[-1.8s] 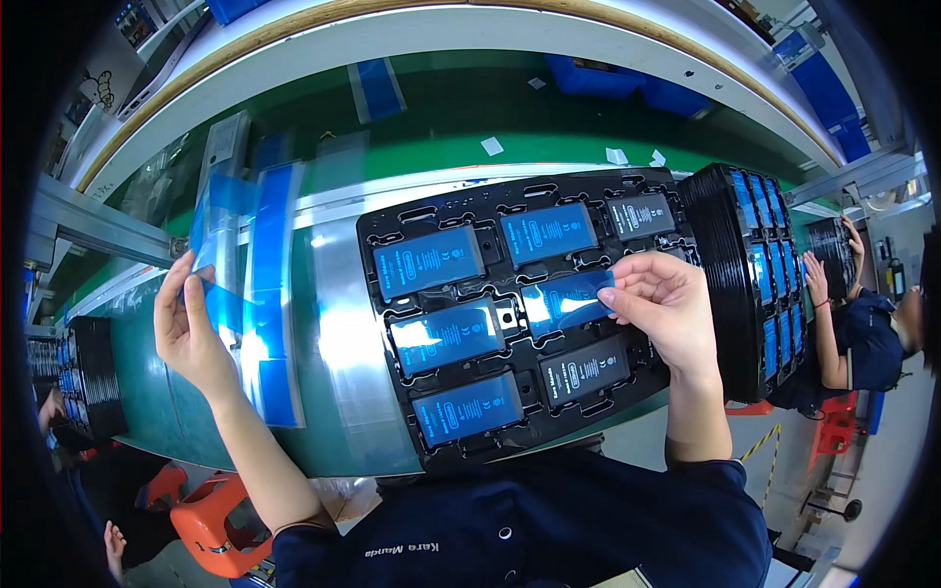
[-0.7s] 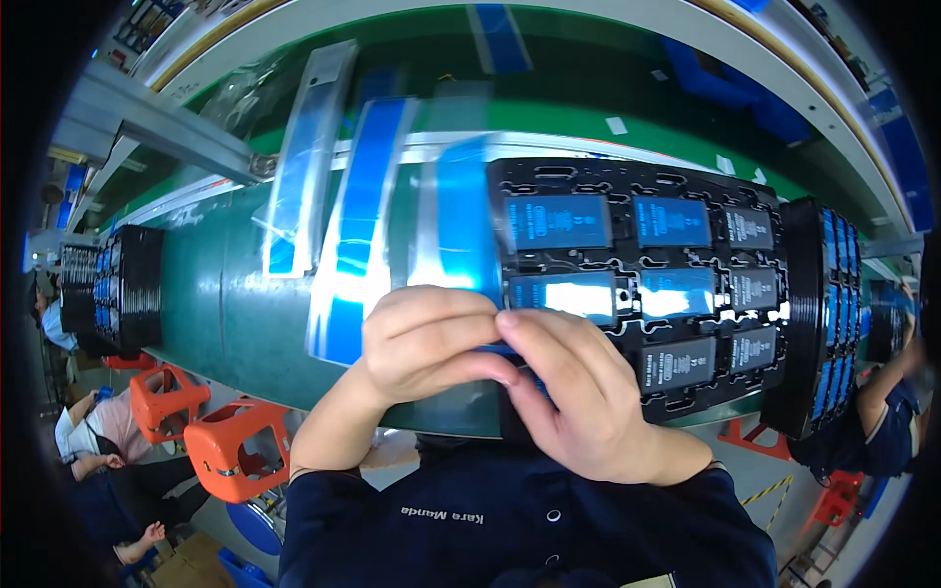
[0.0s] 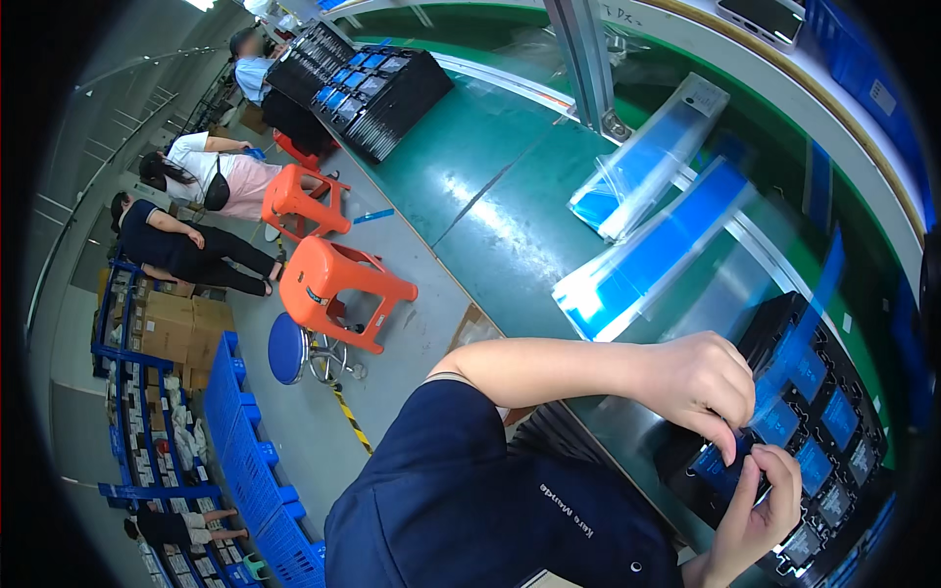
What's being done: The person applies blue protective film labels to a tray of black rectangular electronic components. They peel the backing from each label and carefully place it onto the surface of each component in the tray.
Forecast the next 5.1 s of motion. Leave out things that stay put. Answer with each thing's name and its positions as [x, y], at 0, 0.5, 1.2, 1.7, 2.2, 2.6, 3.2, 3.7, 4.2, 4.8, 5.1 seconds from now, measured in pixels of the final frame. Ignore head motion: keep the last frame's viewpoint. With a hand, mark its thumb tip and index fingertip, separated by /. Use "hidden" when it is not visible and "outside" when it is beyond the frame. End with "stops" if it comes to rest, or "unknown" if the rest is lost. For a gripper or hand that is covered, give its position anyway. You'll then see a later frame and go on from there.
clear backing strip with blue films: [787, 360] [766, 342] [767, 327] [768, 329] [768, 329] [767, 330] [766, 332] [766, 332] [765, 330] [822, 419] [816, 453]
blue film label: [731, 459] [823, 516] [771, 521] [771, 517] stops
left hand: [717, 465]/[718, 424] [748, 349]/[728, 379] [731, 320]/[703, 358] [730, 319]/[702, 355] [730, 321]/[700, 356] [728, 322]/[696, 356] [729, 324]/[698, 358] [729, 323]/[698, 357] [723, 369]/[725, 353] [771, 486]/[819, 470] [767, 484]/[796, 491]
right hand: [749, 469]/[762, 454] [832, 536]/[845, 523] [780, 534]/[799, 522] [780, 527]/[798, 517] [779, 528]/[797, 515] [780, 527]/[798, 517] [781, 527]/[798, 516] [779, 526]/[795, 515] [774, 530]/[809, 511] [778, 497]/[819, 477] [767, 507]/[809, 485]

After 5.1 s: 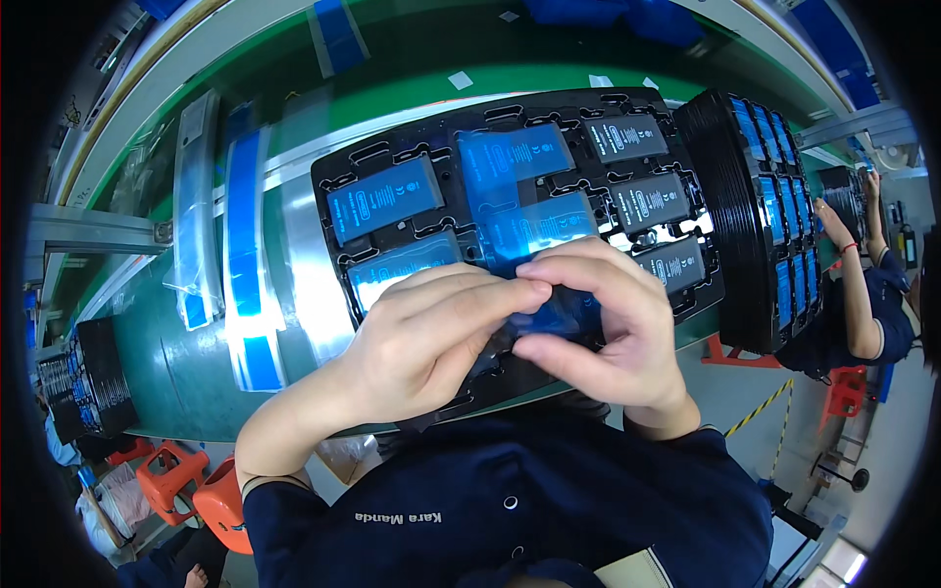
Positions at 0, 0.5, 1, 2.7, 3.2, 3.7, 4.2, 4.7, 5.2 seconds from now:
clear backing strip with blue films: [507, 228] [498, 255] [487, 219] [491, 223] [494, 235] [486, 241] stops
blue film label: hidden hidden hidden [676, 124] [633, 137] [623, 137] stops
left hand: [494, 318]/[530, 287] [492, 316]/[477, 318] [500, 293]/[480, 302] [512, 294]/[483, 317] [455, 305]/[479, 323] [439, 315]/[464, 331] stops
right hand: [525, 334]/[532, 267] [706, 208]/[706, 186] [507, 352]/[506, 270] [717, 123]/[714, 103] [671, 126]/[669, 107] [660, 132]/[661, 114] stops

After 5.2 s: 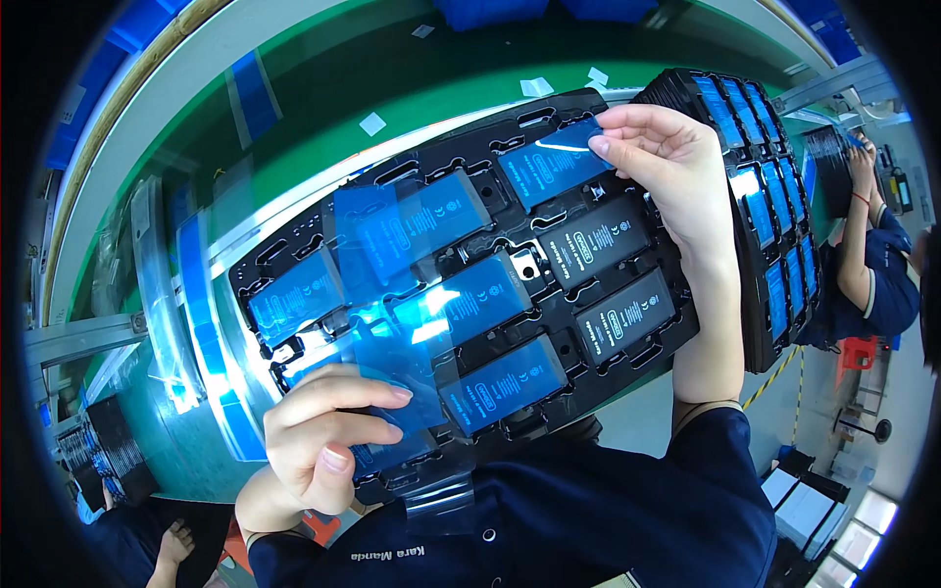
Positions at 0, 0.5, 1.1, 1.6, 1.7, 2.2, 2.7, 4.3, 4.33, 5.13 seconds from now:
clear backing strip with blue films: [393, 338] [389, 344] [395, 399] [423, 427] [424, 429] [419, 400] [417, 398] [429, 449] [426, 445] [412, 455]
blue film label: hidden hidden [435, 410] [659, 467] [719, 306] [600, 235] stops
left hand: [344, 447]/[389, 433] [400, 437]/[399, 422] [404, 425]/[392, 388] [370, 521]/[406, 431] [344, 499]/[401, 425] [353, 469]/[391, 427] [353, 464]/[390, 425] [432, 425]/[429, 392] [436, 422]/[431, 388] [377, 406]/[369, 401]
right hand: [598, 142]/[598, 119] [607, 185]/[613, 119] [448, 418]/[415, 377] [741, 448]/[747, 432] [778, 309]/[789, 280] [644, 225]/[651, 193] [640, 227]/[646, 197] [468, 408]/[438, 366] [467, 405]/[438, 368] [466, 440]/[444, 446]

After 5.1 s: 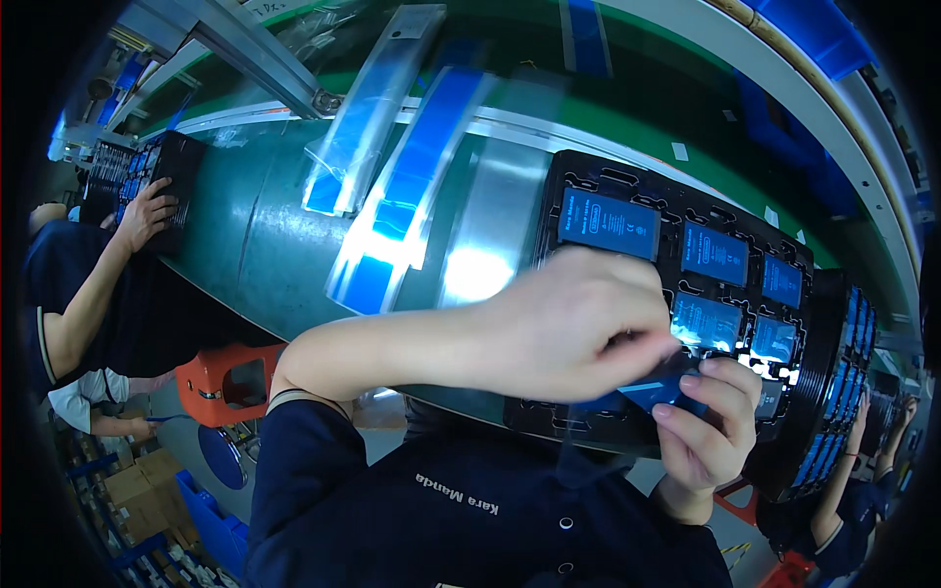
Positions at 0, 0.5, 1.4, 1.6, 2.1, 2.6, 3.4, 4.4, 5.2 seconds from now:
black tray of batteries: [679, 309] [679, 309] [679, 309] [679, 309] [679, 309] [679, 309] [679, 309] [704, 318] [819, 409]
clear backing strip with blue films: [625, 404] [523, 110] [502, 105] [502, 97] [497, 95] [498, 93] [500, 92] [506, 203] [506, 203]
blue film label: [706, 322] [706, 322] [706, 322] [706, 322] [706, 322] [706, 322] [706, 322] [726, 329] [830, 417]
blue film label: [690, 393] [690, 393] [690, 393] [690, 393] [690, 393] [690, 393] [690, 393] [707, 405] [802, 498]
blue film label: [782, 281] [782, 281] [782, 281] [782, 281] [782, 281] [782, 281] [782, 281] [812, 288] hidden
blue film label: [773, 338] [773, 338] [773, 338] [773, 338] [773, 338] [773, 338] [773, 338] [805, 350] hidden
blue film label: [662, 385] [741, 400] [765, 386] [752, 392] [747, 397] [746, 398] [741, 397] [789, 415] hidden
clear backing strip with blue films: [409, 184] hidden hidden hidden hidden hidden hidden [417, 185] [427, 179]
left hand: [657, 349]/[647, 342] [501, 86]/[495, 95] [478, 96]/[479, 97] [478, 99]/[474, 90] [471, 100]/[473, 93] [465, 98]/[469, 95] [466, 98]/[472, 94] [417, 243]/[440, 185] [384, 169]/[365, 118]
right hand: [649, 417]/[658, 409] [761, 415]/[774, 409] [791, 397]/[804, 382] [778, 397]/[790, 383] [772, 402]/[779, 384] [772, 403]/[779, 385] [765, 404]/[772, 387] [820, 419]/[829, 377] [795, 522]/[805, 510]

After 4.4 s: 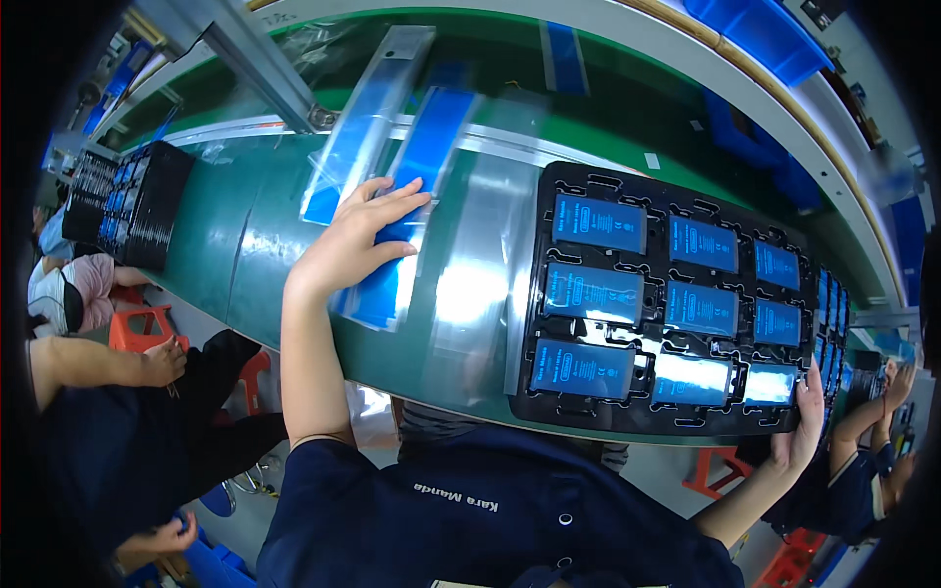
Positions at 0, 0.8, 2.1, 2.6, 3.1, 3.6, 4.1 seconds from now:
black tray of batteries: [679, 306] [799, 382] [816, 357] stops
blue film label: [701, 310] [811, 386] hidden hidden hidden hidden hidden
blue film label: [692, 379] [797, 464] hidden hidden hidden hidden hidden
clear backing strip with blue films: [409, 198] [415, 193] [541, 477] [538, 430] [452, 395] [518, 428] [531, 427]
blue film label: hidden hidden hidden [556, 429] [607, 404] [580, 362] [579, 363]
left hand: [408, 255]/[429, 199] [375, 184]/[358, 135] [547, 483]/[531, 430] [526, 432]/[517, 411] [469, 448]/[446, 399] [493, 445]/[486, 412] [505, 441]/[494, 414]
right hand: [800, 383]/[803, 346] [793, 490]/[802, 478] [562, 512]/[583, 448] [534, 429]/[546, 399] [654, 406]/[658, 398] [634, 357]/[638, 333] [631, 357]/[637, 335]

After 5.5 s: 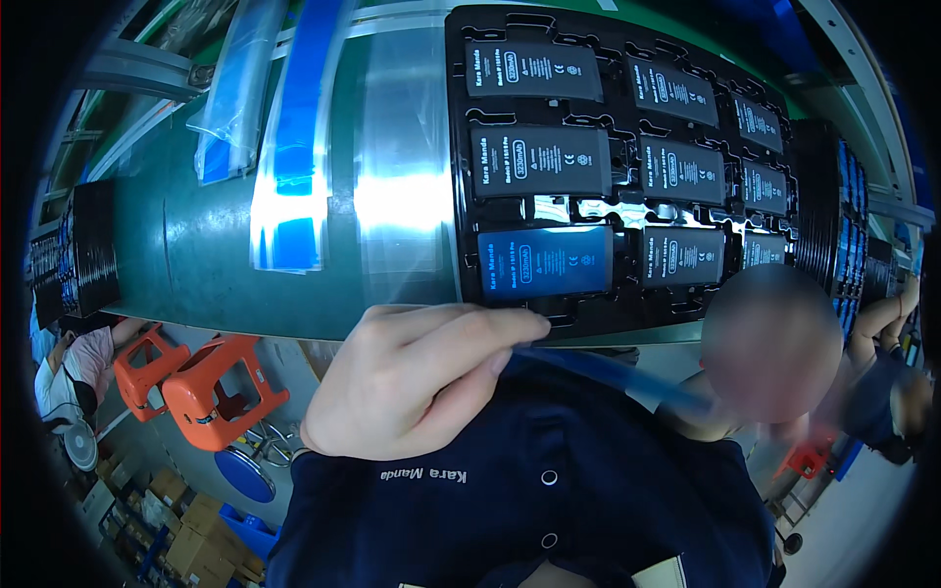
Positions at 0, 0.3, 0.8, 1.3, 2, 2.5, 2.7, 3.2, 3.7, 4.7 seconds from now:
clear backing strip with blue films: [595, 370] [607, 433] [618, 372] [628, 363] [644, 398] [648, 351] [649, 351] [653, 349] [654, 348] [665, 425]
blue film label: hidden hidden [638, 366] [644, 360] [695, 254] [687, 256] [687, 257] [689, 257] [689, 257] [679, 256]
left hand: [482, 352]/[523, 333] [518, 357]/[594, 336] [603, 355]/[614, 340] [629, 388]/[604, 352] [586, 405]/[599, 381] [590, 374]/[603, 355] [585, 372]/[605, 352] [585, 364]/[602, 348] [590, 363]/[600, 349] [592, 366]/[615, 362]
right hand: [806, 442]/[778, 420] [590, 379]/[609, 282] [647, 381]/[654, 343] [650, 373]/[655, 352] [730, 266]/[749, 225] [716, 266]/[732, 239] [717, 268]/[732, 241] [719, 268]/[735, 241] [717, 267]/[731, 241] [773, 495]/[756, 455]

